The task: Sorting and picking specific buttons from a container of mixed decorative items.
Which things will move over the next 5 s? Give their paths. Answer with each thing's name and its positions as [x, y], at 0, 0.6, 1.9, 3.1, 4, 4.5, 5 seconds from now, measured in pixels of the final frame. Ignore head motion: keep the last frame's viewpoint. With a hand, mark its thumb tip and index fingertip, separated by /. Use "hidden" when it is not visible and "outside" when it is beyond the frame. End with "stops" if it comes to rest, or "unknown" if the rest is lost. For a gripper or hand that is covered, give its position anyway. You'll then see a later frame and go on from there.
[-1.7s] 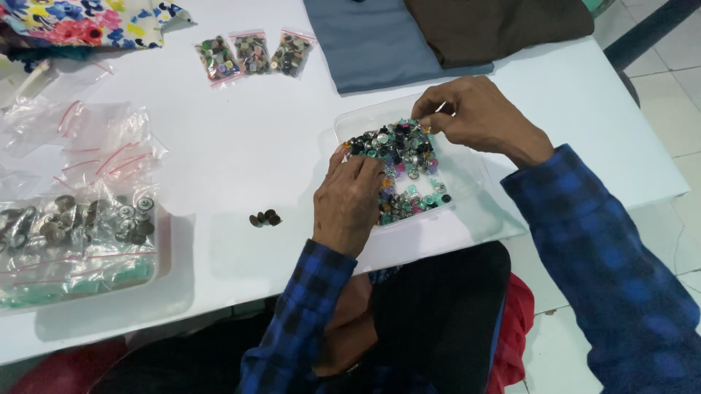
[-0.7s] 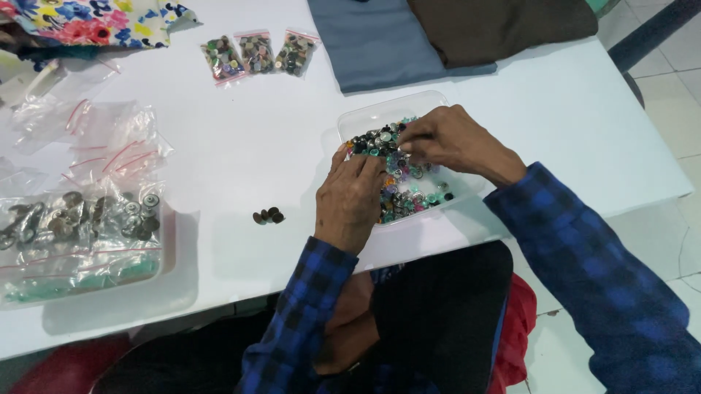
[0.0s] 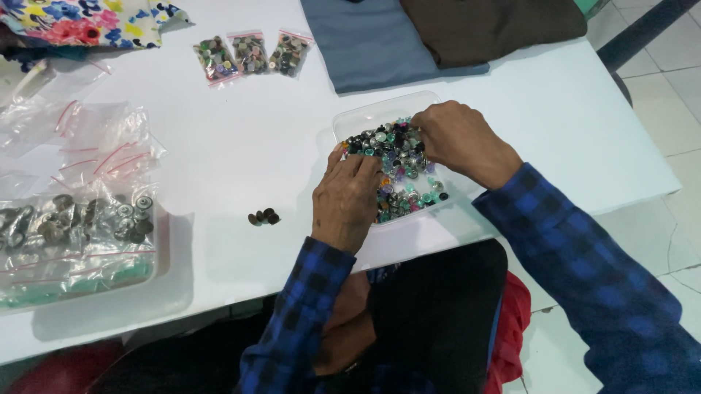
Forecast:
left hand: [380, 173]/[381, 167] [378, 172]/[378, 166] [378, 172]/[378, 166] [377, 186]/[376, 164] [251, 237]/[247, 234] [250, 243]/[237, 228] [252, 237]/[243, 222]
right hand: [423, 132]/[415, 128] [426, 129]/[413, 128] [412, 134]/[402, 127] [396, 144]/[386, 126] [262, 240]/[252, 237] [264, 242]/[261, 211] [261, 233]/[261, 210]

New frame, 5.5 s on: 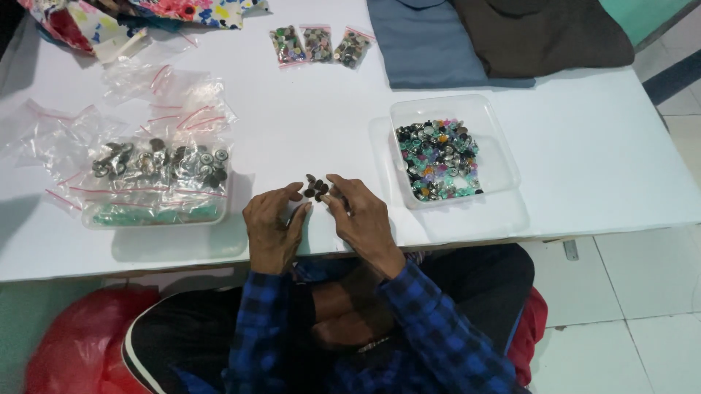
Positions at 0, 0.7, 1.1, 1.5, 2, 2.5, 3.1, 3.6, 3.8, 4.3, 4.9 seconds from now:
left hand: [309, 204]/[301, 184] [366, 208]/[366, 198] [431, 159]/[436, 153] [438, 146]/[437, 130] [440, 144]/[447, 141] [436, 138]/[446, 132] [427, 129]/[433, 127] stops
right hand: [327, 195]/[329, 175] [464, 173]/[451, 167] [461, 141]/[447, 140] [455, 135]/[446, 130] [479, 138]/[468, 138] [470, 134]/[461, 129] [460, 151]/[444, 148] [472, 140]/[460, 142] [468, 137]/[458, 133] [454, 166]/[446, 179] [473, 178]/[444, 189]

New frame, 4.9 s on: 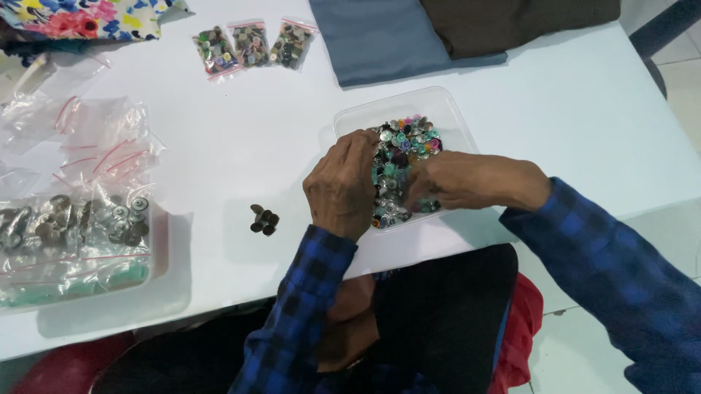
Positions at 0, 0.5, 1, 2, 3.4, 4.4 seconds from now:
left hand: [373, 145]/[374, 140] [374, 147]/[375, 144] [376, 146]/[375, 143] [370, 147]/[380, 141] [262, 244]/[249, 214] [204, 245]/[169, 213]
right hand: [432, 195]/[402, 208] [402, 196]/[385, 200] [419, 186]/[408, 192] [387, 132]/[374, 121] [258, 253]/[248, 222] [170, 188]/[172, 168]

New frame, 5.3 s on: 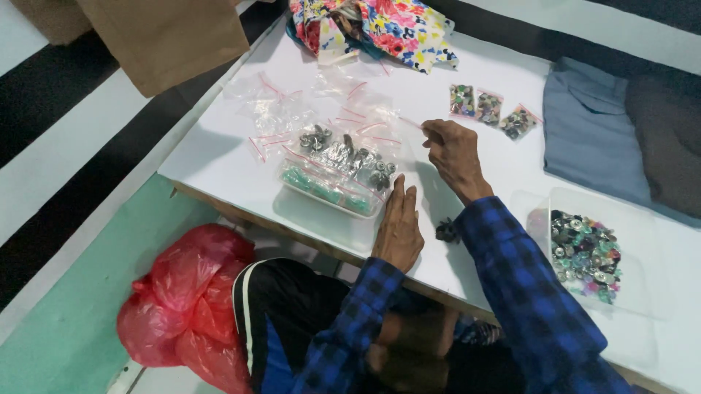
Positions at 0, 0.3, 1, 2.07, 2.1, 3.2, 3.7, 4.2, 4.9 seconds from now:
small clear zip bag with red seal: [391, 119] [444, 136] [520, 214] [496, 209] [497, 208] [490, 233] [443, 212] [442, 214] [442, 224]
left hand: [413, 214]/[414, 187] [436, 208]/[417, 178] [515, 220]/[503, 209] [499, 218]/[498, 222] [497, 219]/[497, 221] [477, 233]/[475, 232] [430, 213]/[440, 185] [432, 209]/[439, 196] [444, 214]/[448, 201]
right hand: [430, 134]/[423, 128] [473, 146]/[466, 140] [545, 220]/[534, 214] [522, 229]/[524, 214] [521, 229]/[527, 208] [506, 239]/[503, 224] [470, 235]/[469, 215] [465, 229]/[463, 220] [471, 209]/[461, 197]

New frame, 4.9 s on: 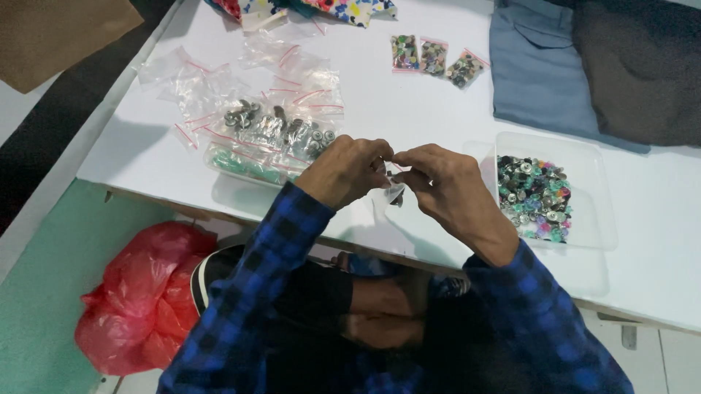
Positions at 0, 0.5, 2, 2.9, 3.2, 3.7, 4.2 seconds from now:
small clear zip bag with red seal: [384, 190] [376, 177] [374, 179] [380, 184] [380, 190] [379, 181] [372, 179]
bunch of dark bronze metal buttons: [395, 196] [395, 196] [395, 196] [395, 196] [379, 197] [380, 189] [369, 186]
left hand: [385, 181]/[388, 165] [367, 173]/[377, 158] [364, 172]/[367, 162] [371, 174]/[375, 161] [379, 179]/[380, 166] [371, 175]/[371, 162] [363, 172]/[363, 158]
right hand: [404, 172]/[391, 160] [412, 191]/[390, 185] [414, 170]/[407, 162] [418, 172]/[418, 159] [397, 168]/[391, 153] [409, 161]/[405, 148] [408, 192]/[396, 186]

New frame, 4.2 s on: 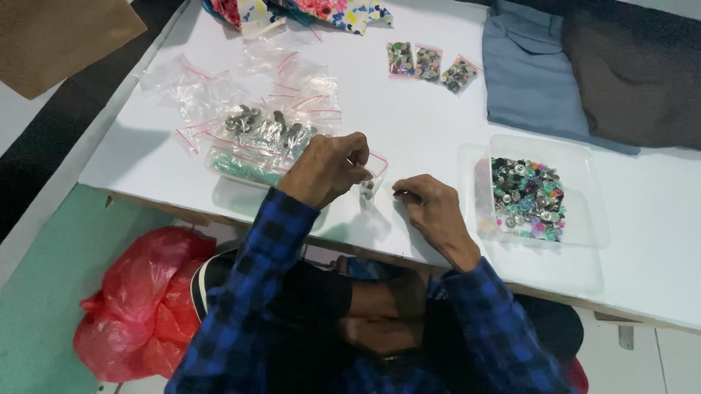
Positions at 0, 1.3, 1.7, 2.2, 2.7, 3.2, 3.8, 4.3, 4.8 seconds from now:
small clear zip bag with red seal: [370, 181] [400, 179] [396, 179] [394, 172] [406, 157] [406, 161] [358, 174] [263, 135] [259, 129]
bunch of dark bronze metal buttons: [367, 189] [395, 187] [396, 188] [396, 183] [415, 161] [416, 159] [369, 171] [271, 131] [265, 124]
left hand: [361, 174]/[361, 161] [426, 153]/[410, 152] [409, 148]/[395, 135] [395, 133]/[383, 129] [377, 134]/[372, 133] [383, 143]/[375, 138] [338, 180]/[333, 183] [253, 151]/[235, 145] [285, 154]/[273, 147]
right hand: [405, 194]/[393, 188] [419, 174]/[425, 145] [405, 169]/[412, 148] [395, 177]/[412, 144] [417, 162]/[417, 152] [422, 161]/[427, 154] [391, 153]/[392, 149] [283, 111]/[288, 101] [278, 138]/[274, 116]

